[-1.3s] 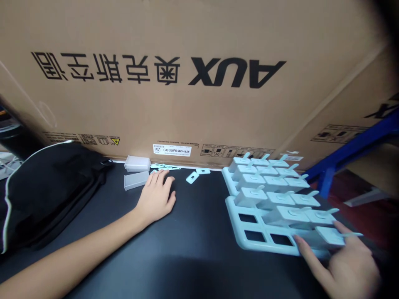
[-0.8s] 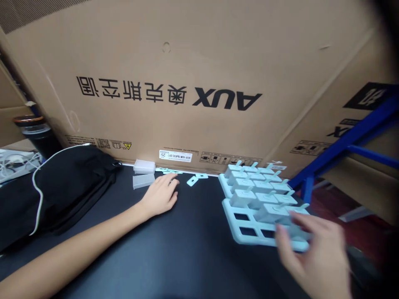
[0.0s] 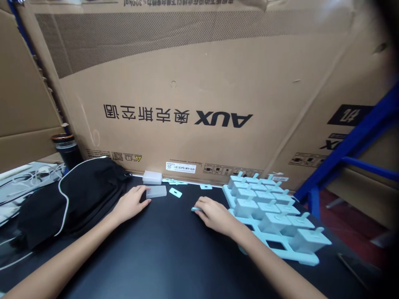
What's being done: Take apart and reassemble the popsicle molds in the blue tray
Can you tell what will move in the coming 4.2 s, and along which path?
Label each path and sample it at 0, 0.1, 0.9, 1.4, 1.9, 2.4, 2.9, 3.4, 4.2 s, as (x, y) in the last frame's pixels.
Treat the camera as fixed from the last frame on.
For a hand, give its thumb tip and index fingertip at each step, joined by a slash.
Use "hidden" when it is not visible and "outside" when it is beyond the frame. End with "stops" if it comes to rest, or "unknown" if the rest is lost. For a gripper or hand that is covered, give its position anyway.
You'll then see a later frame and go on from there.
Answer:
translucent popsicle mold cup: (156, 192) (159, 194) (193, 215) (193, 221) (189, 224) (190, 223) (191, 222) (192, 221) (197, 218)
light blue slotted mold lid: (196, 209) (196, 214) (205, 214) (202, 221) (196, 223) (198, 228) (199, 236) (196, 212) (203, 212)
light blue popsicle stick: (178, 183) (178, 183) (178, 183) (178, 183) (178, 183) (182, 183) (188, 184) (195, 185) (206, 209)
left hand: (149, 199)/(150, 190) (152, 199)/(153, 192) (201, 232)/(200, 206) (203, 239)/(205, 211) (202, 234)/(204, 222) (202, 242)/(200, 234) (202, 251)/(203, 235) (195, 217)/(196, 208) (200, 226)/(193, 213)
right hand: (198, 209)/(197, 212) (199, 214)/(197, 217) (206, 212)/(207, 216) (201, 216)/(201, 234) (200, 216)/(200, 235) (178, 185)/(177, 182) (183, 187)/(181, 188) (192, 180)/(195, 183) (205, 218)/(201, 213)

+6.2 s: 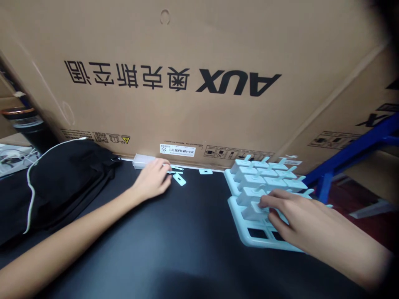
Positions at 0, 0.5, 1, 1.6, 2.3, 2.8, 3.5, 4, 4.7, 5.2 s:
translucent popsicle mold cup: (143, 160) (139, 163) (142, 160) (171, 173) (212, 203) (193, 217) (195, 216) (195, 216) (180, 201) (174, 199)
light blue slotted mold lid: (180, 179) (177, 178) (186, 193) (188, 215) (191, 228) (189, 236) (191, 236) (189, 239) (167, 199) (163, 200)
light blue slotted mold lid: (206, 171) (206, 171) (206, 171) (206, 171) (206, 171) (206, 171) (206, 171) (206, 171) (206, 171) (202, 182)
left hand: (170, 178)/(170, 174) (135, 168)/(131, 159) (137, 167)/(137, 157) (181, 191)/(165, 171) (187, 227)/(190, 201) (189, 231)/(189, 205) (189, 229)/(190, 211) (189, 228)/(192, 211) (181, 196)/(171, 179) (182, 199)/(173, 183)

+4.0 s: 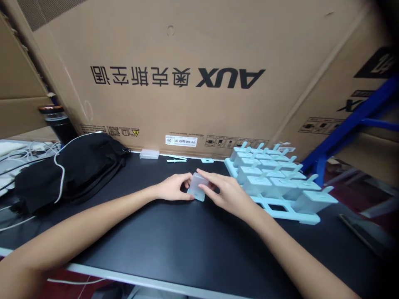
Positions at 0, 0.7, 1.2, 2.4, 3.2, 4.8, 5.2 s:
translucent popsicle mold cup: (199, 186) (186, 174) (181, 173) (185, 188) (191, 184) hidden (289, 199)
light blue slotted mold lid: (195, 195) (179, 166) (177, 166) (185, 182) (194, 176) hidden (307, 191)
light blue slotted mold lid: (208, 160) (208, 160) (205, 169) hidden (205, 175) (205, 175) (206, 181)
light blue popsicle stick: (176, 161) (176, 161) (176, 161) (176, 161) (181, 167) hidden (318, 186)
left hand: (194, 199)/(196, 186) (186, 171)/(177, 160) (188, 173)/(180, 162) (192, 193)/(189, 188) (196, 193)/(193, 180) (200, 197)/(202, 185) (204, 188)/(204, 183)
right hand: (204, 185)/(197, 171) (207, 172)/(207, 162) (206, 174)/(205, 171) (183, 169)/(179, 161) (186, 172)/(188, 169) unknown

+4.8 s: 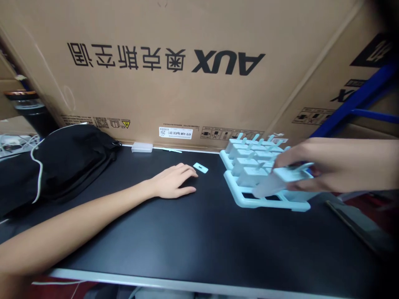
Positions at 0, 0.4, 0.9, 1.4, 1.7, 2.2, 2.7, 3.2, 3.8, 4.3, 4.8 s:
translucent popsicle mold cup: (142, 148) (142, 148) (142, 148) (142, 148) (142, 148) (142, 148) (143, 149) (148, 150) (178, 170) (175, 174) (174, 177)
light blue slotted mold lid: hidden (300, 179) (290, 183) (286, 184) (284, 183) (285, 183) (292, 186) stops
light blue slotted mold lid: (201, 168) (201, 174) (198, 173) (191, 170) (178, 170) (178, 170) (176, 171) (193, 173) (188, 168) (184, 172) (180, 175)
light blue popsicle stick: hidden (311, 174) (297, 176) (294, 178) (291, 178) (294, 177) (299, 178) stops
light blue popsicle stick: (173, 150) (173, 150) (173, 150) (173, 150) (173, 150) (176, 154) (176, 160) stops
left hand: (195, 190)/(198, 178) (200, 181)/(200, 175) (194, 177)/(193, 176) (187, 171)/(186, 172) (170, 156)/(172, 152) (170, 159)/(172, 160) (145, 153)/(143, 145) (147, 154)/(142, 146) (183, 186)/(180, 163) (183, 190)/(179, 165) (182, 185)/(186, 174)

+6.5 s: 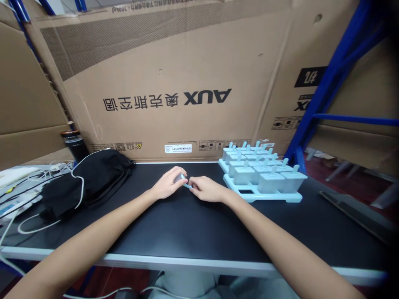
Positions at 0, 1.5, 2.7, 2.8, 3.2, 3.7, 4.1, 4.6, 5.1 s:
light blue slotted mold lid: (183, 176) (187, 176) (187, 177) (187, 175) (180, 164) (182, 172) (186, 174) (187, 176) (185, 172)
left hand: (187, 180)/(187, 178) (184, 170)/(185, 176) (186, 191)/(188, 178) (185, 190)/(187, 177) (178, 182)/(180, 167) (180, 188)/(182, 173) (182, 191)/(186, 177) (178, 190)/(186, 178) (182, 189)/(184, 174)
right hand: (191, 190)/(190, 190) (199, 188)/(196, 187) (196, 170)/(194, 177) (196, 170)/(195, 177) (195, 175)/(194, 181) (189, 175)/(185, 175) (192, 177)/(193, 179) (194, 180)/(190, 181) (192, 175)/(189, 172)

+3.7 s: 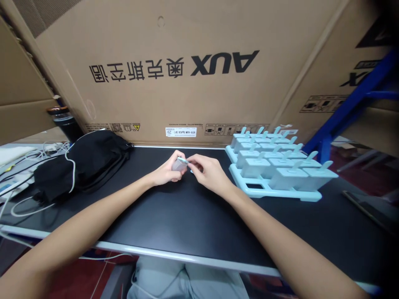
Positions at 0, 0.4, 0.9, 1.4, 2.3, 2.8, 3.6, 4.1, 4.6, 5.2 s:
translucent popsicle mold cup: (178, 166) (180, 168) (179, 170) (179, 167) (180, 171) (180, 172) (179, 171) (186, 171) (190, 172) (246, 170)
light blue slotted mold lid: (183, 160) (188, 163) (188, 166) (187, 161) (184, 168) (183, 170) (184, 170) (186, 160) (189, 161) (240, 156)
light blue popsicle stick: (193, 172) (193, 172) (193, 172) (193, 172) (193, 172) (193, 172) (193, 172) (198, 162) (193, 154) (232, 152)
left hand: (180, 178)/(183, 162) (181, 181)/(188, 166) (177, 182)/(187, 168) (182, 180)/(185, 163) (187, 174)/(191, 169) (188, 174)/(190, 171) (185, 169)/(187, 169) (187, 169)/(183, 160) (193, 179)/(192, 166) (240, 171)/(238, 168)
right hand: (191, 164)/(187, 164) (194, 166)/(195, 169) (196, 171)/(192, 171) (194, 165)/(191, 162) (193, 175)/(191, 175) (190, 177)/(186, 175) (194, 172)/(193, 167) (201, 166)/(199, 164) (195, 157)/(196, 158) (241, 168)/(233, 156)

